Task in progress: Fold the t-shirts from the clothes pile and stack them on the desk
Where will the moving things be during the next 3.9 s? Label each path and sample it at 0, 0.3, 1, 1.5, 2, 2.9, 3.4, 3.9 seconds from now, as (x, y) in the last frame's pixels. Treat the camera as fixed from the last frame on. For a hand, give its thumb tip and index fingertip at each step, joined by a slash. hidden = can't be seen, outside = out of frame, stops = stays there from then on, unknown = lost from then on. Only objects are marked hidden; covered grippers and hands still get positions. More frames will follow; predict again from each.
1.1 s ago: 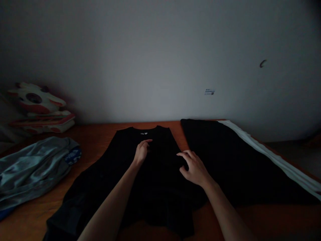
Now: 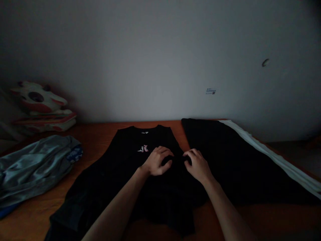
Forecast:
left hand: (170, 162)/(174, 158) (162, 152)/(161, 146) (166, 133)/(169, 133) (174, 139)/(175, 135) (179, 147)/(175, 141) (120, 158)/(124, 151) (125, 158)/(127, 149) (116, 158)/(119, 156)
right hand: (189, 160)/(183, 156) (186, 160)/(180, 154) (188, 161)/(182, 155) (184, 158)/(184, 157) (182, 159)/(185, 158) (176, 152)/(176, 150) (161, 158)/(166, 146) (167, 159)/(169, 151)

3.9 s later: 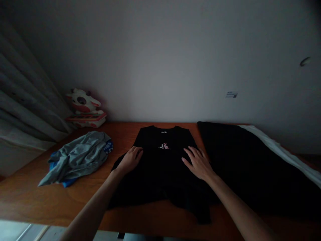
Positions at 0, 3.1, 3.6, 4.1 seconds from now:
black t-shirt with small chest print: (163, 167) (165, 168) (163, 182) (166, 185)
right hand: (185, 159)/(186, 152) (224, 188)/(220, 188) (240, 213)/(235, 198) (215, 169)/(218, 172)

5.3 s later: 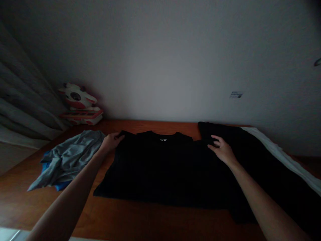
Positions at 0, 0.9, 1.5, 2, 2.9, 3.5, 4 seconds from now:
black t-shirt with small chest print: (166, 169) (163, 161) (160, 163) (161, 175) (158, 188) stops
right hand: (207, 144)/(209, 138) (219, 185)/(221, 188) (227, 181)/(221, 183) (230, 202)/(230, 202) (191, 190)/(195, 173) (165, 176)/(167, 163) (174, 157)/(178, 149)

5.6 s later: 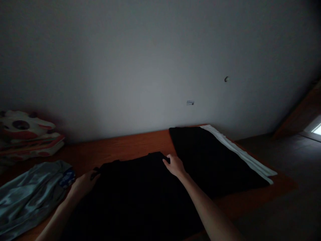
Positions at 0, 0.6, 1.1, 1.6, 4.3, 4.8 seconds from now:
black t-shirt with small chest print: (135, 199) (161, 167) (212, 160) (144, 153) stops
gray t-shirt: (30, 192) (30, 192) (30, 192) (30, 192) (30, 192) (25, 202)
left hand: (99, 173)/(98, 174) (130, 137)/(128, 135) (193, 125)/(191, 120) (129, 173)/(133, 172) (93, 182)/(94, 179) (35, 187)/(22, 190)
right hand: (164, 159)/(165, 158) (192, 175)/(195, 175) (239, 172)/(245, 173) (184, 166)/(185, 166) unknown

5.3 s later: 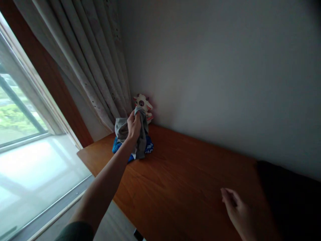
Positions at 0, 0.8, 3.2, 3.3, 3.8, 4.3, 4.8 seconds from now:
gray t-shirt: (135, 133) (202, 171) (201, 184) (205, 185) (205, 193) (207, 201) (204, 203)
left hand: (139, 112)/(142, 113) (180, 167)/(179, 158) unknown
right hand: (222, 190)/(223, 193) (233, 187)/(227, 188) (257, 199)/(285, 200) (244, 195)/(255, 189) (228, 194)/(230, 185) (203, 183)/(197, 164) (205, 178)/(201, 163)

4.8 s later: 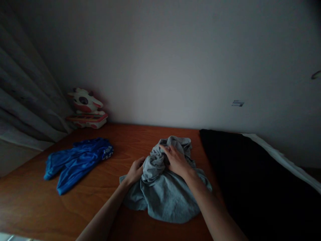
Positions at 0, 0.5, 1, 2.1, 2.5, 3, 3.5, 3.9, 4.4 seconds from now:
gray t-shirt: (166, 182) (166, 178) (171, 158) (171, 163) (170, 169) (163, 175) (173, 161) stops
left hand: (151, 163)/(149, 164) (151, 166)/(147, 159) (137, 147)/(138, 142) (169, 188)/(170, 177) (152, 152)/(152, 150) (135, 149)/(135, 149) (142, 152)/(141, 152) (121, 148)/(124, 151) (141, 164)/(137, 160)
right hand: (165, 160)/(160, 149) (175, 153)/(172, 151) (198, 143)/(195, 138) (186, 158)/(190, 149) (172, 177)/(178, 165) (181, 184)/(172, 178) (196, 159)/(195, 159) (222, 157)/(220, 158) (187, 158)/(188, 154)

